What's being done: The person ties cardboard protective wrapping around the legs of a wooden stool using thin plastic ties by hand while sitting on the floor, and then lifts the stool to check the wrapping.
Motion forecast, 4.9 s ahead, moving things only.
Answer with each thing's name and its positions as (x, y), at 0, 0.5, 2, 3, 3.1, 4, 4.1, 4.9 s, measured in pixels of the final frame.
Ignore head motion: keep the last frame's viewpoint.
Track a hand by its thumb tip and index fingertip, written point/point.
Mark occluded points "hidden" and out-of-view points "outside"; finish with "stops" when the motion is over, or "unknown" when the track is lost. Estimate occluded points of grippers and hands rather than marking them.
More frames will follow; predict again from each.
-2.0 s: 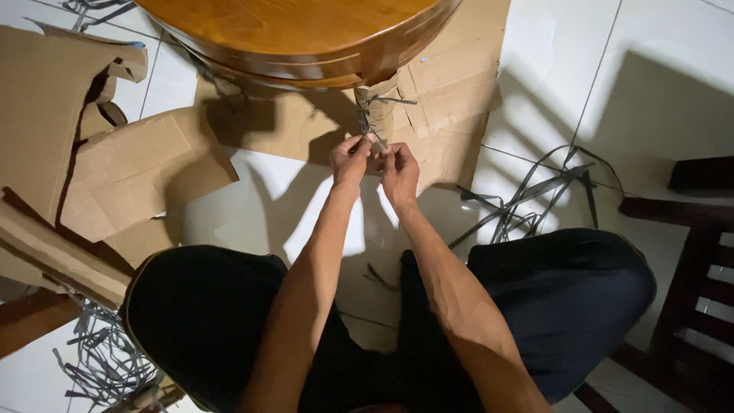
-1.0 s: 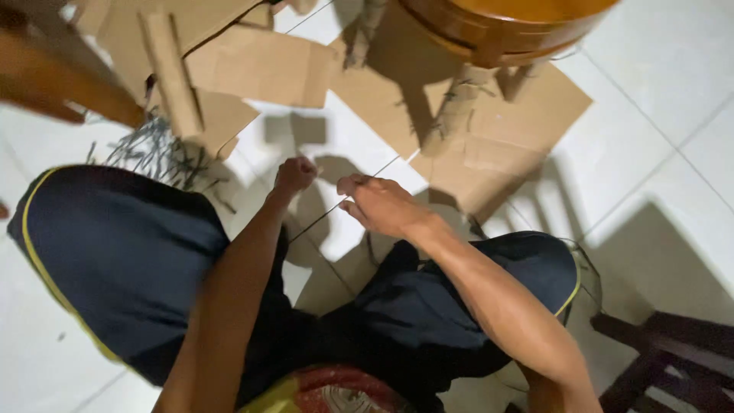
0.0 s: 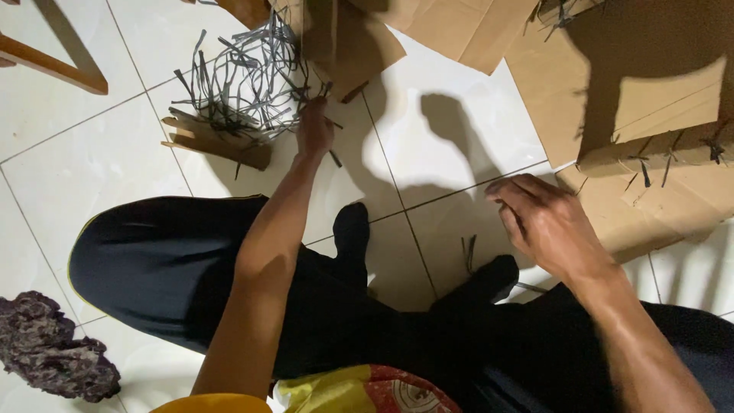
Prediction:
thin dark plastic tie: (329, 128) (355, 87) (643, 271) (567, 186) (572, 187) (560, 189) (561, 190) (554, 183)
left hand: (323, 119)/(324, 98) (363, 69)/(369, 49) (617, 134)/(629, 128) (565, 179)/(572, 173) (572, 178)/(569, 174) (582, 196)/(574, 178) (577, 194)/(567, 179) (544, 168)/(544, 171)
right hand: (509, 209)/(494, 199) (518, 177)/(505, 163) (720, 264)/(701, 253) (580, 184)/(600, 171) (581, 181)/(606, 175) (560, 177)/(581, 173) stops

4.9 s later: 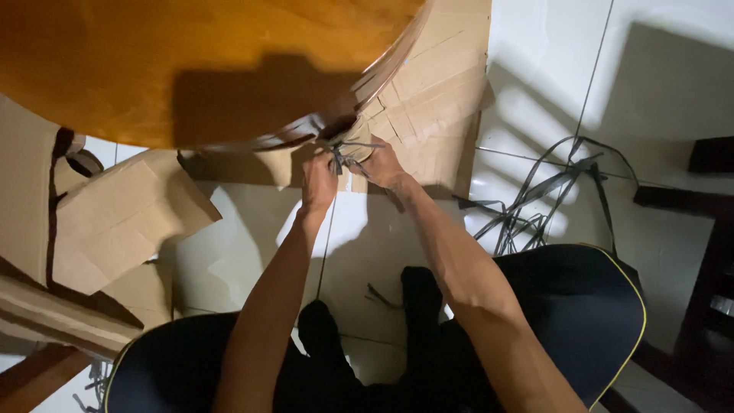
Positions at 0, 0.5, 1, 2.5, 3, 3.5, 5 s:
thin dark plastic tie: (350, 169) (360, 163) (357, 169) (362, 161) (359, 172) (364, 173) (346, 158)
left hand: (334, 164)/(338, 165) (346, 157)/(344, 159) (356, 157)/(352, 154) (361, 165)/(359, 163) (354, 162)/(356, 171) (356, 164)/(357, 172) (334, 152)/(319, 147)
right hand: (347, 166)/(351, 147) (375, 164)/(373, 156) (364, 175)/(357, 180) (363, 156)/(367, 161) (360, 167)/(356, 168) (368, 164)/(367, 168) (398, 139)/(390, 143)

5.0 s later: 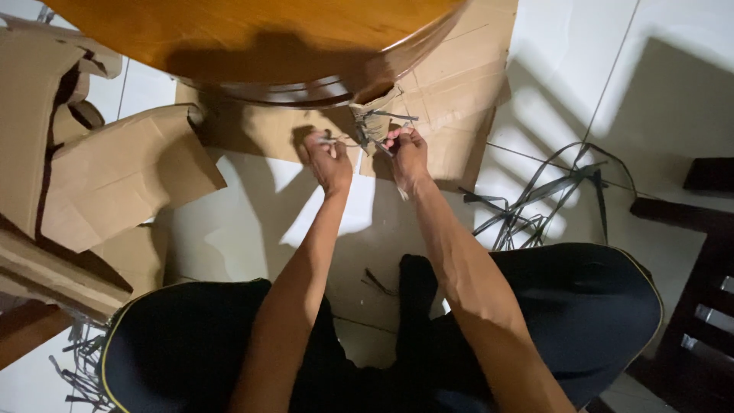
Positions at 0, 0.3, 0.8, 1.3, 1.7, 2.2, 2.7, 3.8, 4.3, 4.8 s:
thin dark plastic tie: (350, 142) (370, 142) (374, 145) (368, 143) (363, 151) (361, 156) (365, 148) stops
left hand: (337, 137)/(323, 130) (361, 143)/(355, 144) (360, 141)/(360, 140) (360, 141)/(359, 138) (359, 138)/(356, 138) (365, 142)/(359, 138) (364, 147)/(360, 142) (353, 139)/(356, 140) (361, 146)/(361, 139) (353, 144)/(354, 138)
right hand: (404, 126)/(396, 129) (403, 129)/(394, 131) (403, 130)/(397, 131) (373, 143)/(374, 148) (365, 154)/(361, 162) (375, 143)/(375, 146) (375, 148)/(374, 150) (359, 150)/(365, 143) (368, 138)/(365, 143) (378, 147)/(378, 143)

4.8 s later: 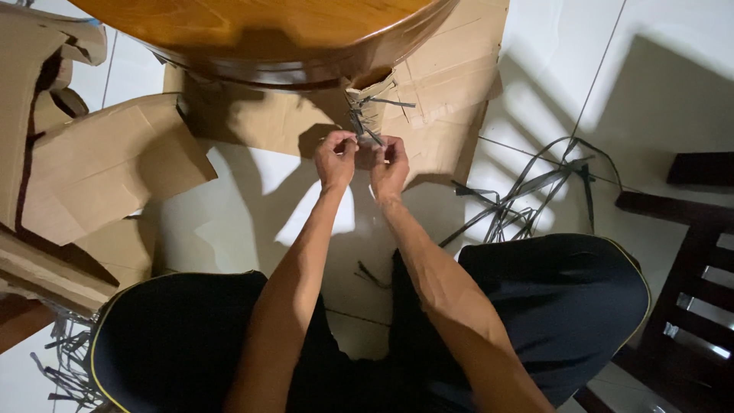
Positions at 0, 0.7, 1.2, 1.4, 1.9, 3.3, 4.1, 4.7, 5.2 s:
round wooden stool with cardboard-wrapped legs: (273, 40) (273, 40) (273, 40) (273, 40) (273, 40) (264, 16) (268, 7) stops
thin dark plastic tie: (366, 145) (358, 140) (369, 141) (374, 147) (343, 185) stops
left hand: (352, 142)/(353, 136) (351, 142)/(351, 135) (347, 139)/(349, 134) (347, 136)/(349, 132) (306, 113)/(290, 105) (121, 0)/outside outside outside outside
right hand: (378, 146)/(379, 141) (357, 142)/(364, 141) (388, 145)/(386, 150) (395, 145)/(393, 149) (436, 88)/(432, 93) outside outside outside outside

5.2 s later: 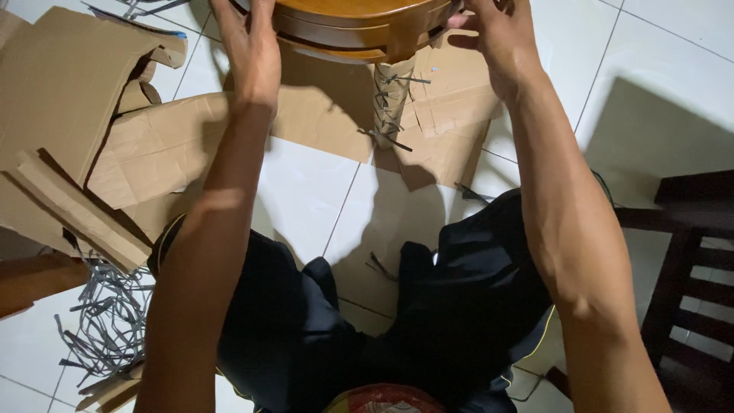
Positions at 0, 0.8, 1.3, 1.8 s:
round wooden stool with cardboard-wrapped legs: (350, 26) (364, 34) (387, 40) (395, 34)
large flat cardboard sheet: (356, 101) (356, 101) (385, 97) (386, 92)
left hand: outside outside (337, 16)/(287, 7) outside/(278, 8)
right hand: outside outside/(468, 20) unknown

